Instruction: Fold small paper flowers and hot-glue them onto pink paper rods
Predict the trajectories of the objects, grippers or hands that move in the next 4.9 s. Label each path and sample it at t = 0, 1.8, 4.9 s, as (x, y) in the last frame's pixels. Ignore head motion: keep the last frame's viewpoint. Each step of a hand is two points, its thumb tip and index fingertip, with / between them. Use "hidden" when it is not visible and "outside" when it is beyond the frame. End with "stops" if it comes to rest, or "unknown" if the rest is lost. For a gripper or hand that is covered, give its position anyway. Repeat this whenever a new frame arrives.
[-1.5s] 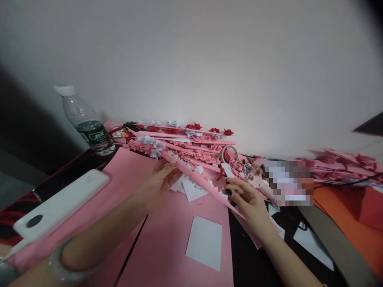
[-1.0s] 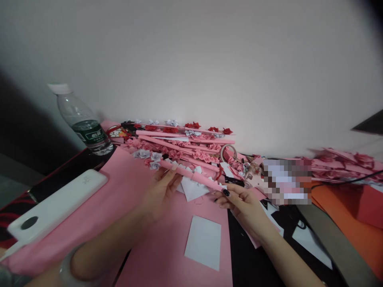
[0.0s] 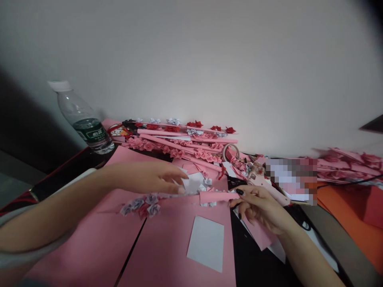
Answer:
pink hot glue gun: (263, 181) (278, 169) (229, 191)
left hand: (181, 191)/(192, 178) (193, 197)/(199, 192) (197, 198)/(199, 186)
right hand: (238, 192)/(234, 192) (268, 180)/(273, 192) (226, 201)/(228, 208)

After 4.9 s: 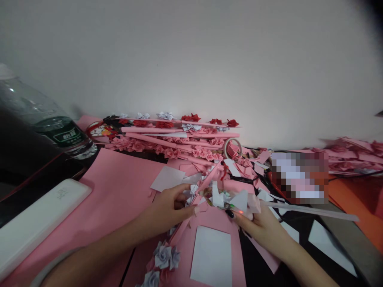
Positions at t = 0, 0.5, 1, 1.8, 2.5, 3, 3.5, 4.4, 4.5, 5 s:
pink hot glue gun: (238, 201) (238, 199) (239, 200) (243, 199) (242, 200) (247, 197) (247, 196) (248, 194) (246, 201) (239, 201)
right hand: (233, 209)/(234, 216) (233, 207)/(238, 217) (234, 207)/(238, 217) (235, 208)/(244, 219) stops

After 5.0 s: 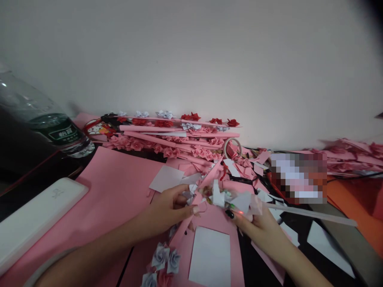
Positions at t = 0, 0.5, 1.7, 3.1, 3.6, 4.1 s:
pink hot glue gun: (239, 202) (245, 194) (240, 204) (248, 202) (249, 199) (252, 199)

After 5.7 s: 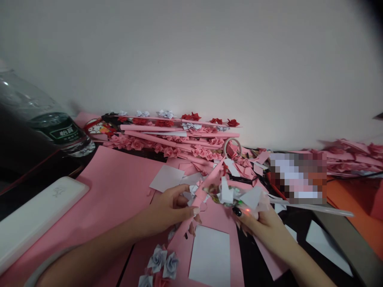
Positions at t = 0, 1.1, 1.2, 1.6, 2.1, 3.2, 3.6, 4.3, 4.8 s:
pink paper rod with paper flowers: (190, 214) (188, 211) (188, 210) (188, 210) (188, 209) (188, 210) (188, 210) (183, 207) (178, 204)
pink hot glue gun: hidden (253, 191) (246, 198) (247, 196) (243, 199) (243, 200) (243, 200) (268, 183) (253, 179)
left hand: (202, 209)/(203, 196) (201, 202)/(201, 195) (201, 203)/(200, 196) (200, 201)/(202, 192) (200, 201)/(201, 191) (199, 201)/(199, 195) (201, 201)/(200, 194) (195, 196)/(193, 192) (190, 189)/(188, 184)

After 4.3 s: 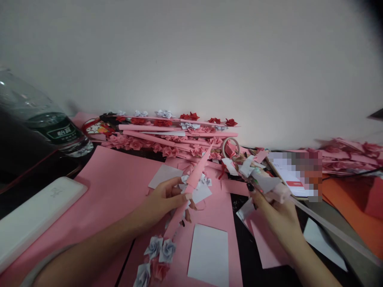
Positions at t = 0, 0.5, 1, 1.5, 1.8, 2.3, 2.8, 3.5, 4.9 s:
pink paper rod with paper flowers: (182, 206) (177, 203) (179, 207) (179, 207) (179, 207) (184, 213) (184, 215) stops
pink hot glue gun: (265, 181) (251, 178) (254, 184) stops
small pink paper flower: hidden hidden (204, 172) (205, 171) (207, 168) (203, 188) (199, 187) (198, 189) (197, 191)
left hand: (194, 195)/(192, 191) (188, 188)/(187, 183) (192, 192)/(189, 189) (193, 193)/(189, 189) (192, 193)/(188, 190) (198, 204)/(194, 189) (200, 207)/(197, 188) (198, 207)/(197, 197) (198, 206)/(194, 202)
right hand: (252, 190)/(250, 190) (258, 189)/(256, 172) (230, 186)/(230, 195) (212, 174)/(204, 174) (216, 168)/(210, 169) (216, 193)/(208, 190) (212, 196)/(204, 191) (211, 195)/(201, 192) (208, 195)/(200, 190)

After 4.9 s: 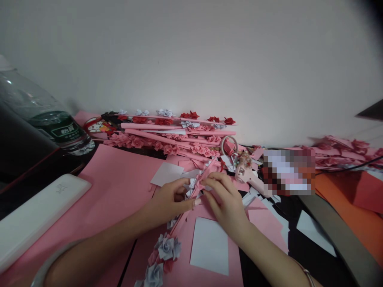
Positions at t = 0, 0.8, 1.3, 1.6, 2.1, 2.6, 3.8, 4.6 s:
pink paper rod with paper flowers: (184, 210) (181, 202) (182, 202) (185, 208) stops
small pink paper flower: (199, 184) (189, 175) (189, 176) (197, 182) stops
left hand: (199, 199)/(195, 195) (195, 185)/(192, 186) (196, 187)/(195, 187) (202, 195)/(199, 196) (203, 196)/(200, 196) (203, 197)/(203, 195) stops
right hand: (208, 189)/(201, 184) (216, 180)/(210, 178) (222, 177)/(216, 175) (219, 185)/(213, 180) (221, 184)/(215, 180) (217, 184)/(212, 182) (216, 186)/(209, 184) (215, 187)/(207, 186)

